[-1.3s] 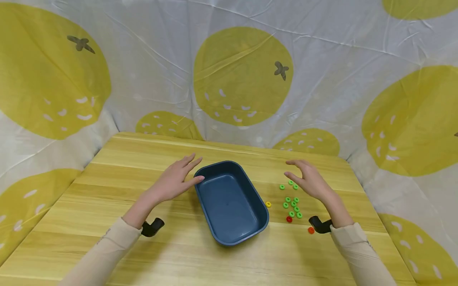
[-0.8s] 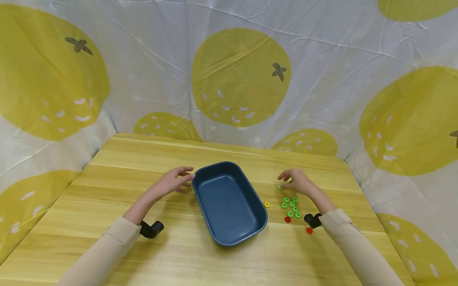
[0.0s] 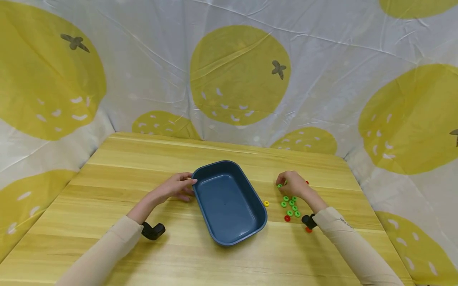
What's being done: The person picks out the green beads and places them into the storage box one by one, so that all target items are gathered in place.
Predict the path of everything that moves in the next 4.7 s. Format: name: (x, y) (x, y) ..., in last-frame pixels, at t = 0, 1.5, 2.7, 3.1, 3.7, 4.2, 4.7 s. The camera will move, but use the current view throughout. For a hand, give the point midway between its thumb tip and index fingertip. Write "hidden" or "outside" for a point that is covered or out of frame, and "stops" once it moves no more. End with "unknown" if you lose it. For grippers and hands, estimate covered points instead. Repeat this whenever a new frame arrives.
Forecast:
green ring bead: (280, 186) (207, 188) stops
green ring bead: (289, 182) (289, 182) (289, 182) (289, 181) (274, 164) (234, 157) (216, 183)
right hand: (274, 187) (200, 187) (285, 180) (285, 181) (269, 164) (228, 158) (209, 183)

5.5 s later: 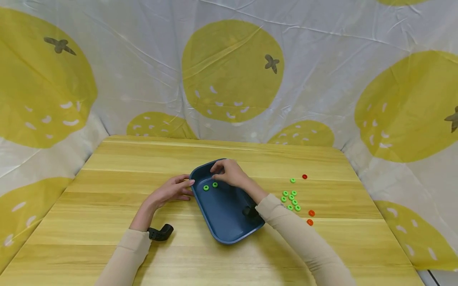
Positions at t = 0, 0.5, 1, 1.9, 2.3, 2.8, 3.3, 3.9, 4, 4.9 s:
green ring bead: (293, 180) (293, 180) (293, 180) (292, 179) (288, 172) (260, 157) (218, 168) (221, 182) stops
right hand: (207, 175) (221, 160) (265, 165) (286, 180) (283, 172) (255, 158) (212, 169) (213, 181) (213, 181) (225, 155)

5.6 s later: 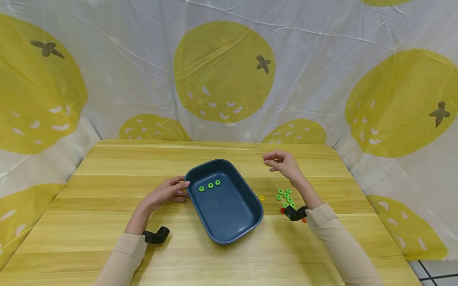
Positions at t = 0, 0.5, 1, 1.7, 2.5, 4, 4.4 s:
green ring bead: (288, 191) (288, 191) (288, 191) (284, 188) (254, 163) (206, 195) (206, 196)
right hand: (259, 161) (282, 179) (285, 190) (280, 191) (250, 164) (198, 196) (196, 179)

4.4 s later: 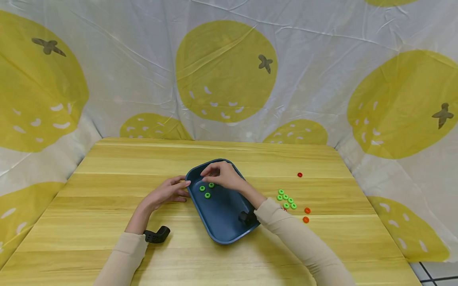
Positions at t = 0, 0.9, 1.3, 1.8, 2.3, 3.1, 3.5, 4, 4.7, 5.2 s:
green ring bead: (281, 192) (281, 192) (281, 192) (280, 191) (279, 185) (253, 166) (224, 164) (214, 189) stops
right hand: (197, 179) (245, 168) (268, 182) (275, 193) (274, 187) (247, 167) (218, 166) (208, 190) (204, 182) (203, 172)

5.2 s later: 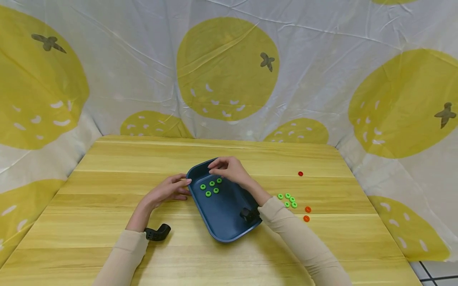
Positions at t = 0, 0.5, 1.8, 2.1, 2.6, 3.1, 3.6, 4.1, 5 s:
green ring bead: (280, 195) hidden (281, 196) (279, 191) (270, 168) (244, 157) (223, 164) (222, 184) (223, 188)
right hand: (204, 170) (224, 166) (275, 198) (275, 193) (264, 170) (238, 159) (217, 167) (215, 185) (211, 179)

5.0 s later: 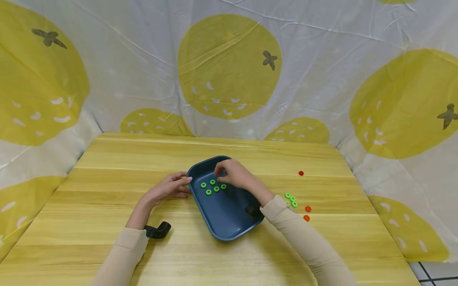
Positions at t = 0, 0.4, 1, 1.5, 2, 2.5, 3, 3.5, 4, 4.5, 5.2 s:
green ring bead: (288, 195) (288, 195) (288, 195) (288, 195) (286, 192) (285, 189) (281, 169) (262, 151) (230, 153) (222, 172) hidden
right hand: (211, 178) (210, 162) (241, 156) (264, 173) (280, 194) (280, 190) (276, 169) (257, 152) (225, 154) (215, 173) (223, 179)

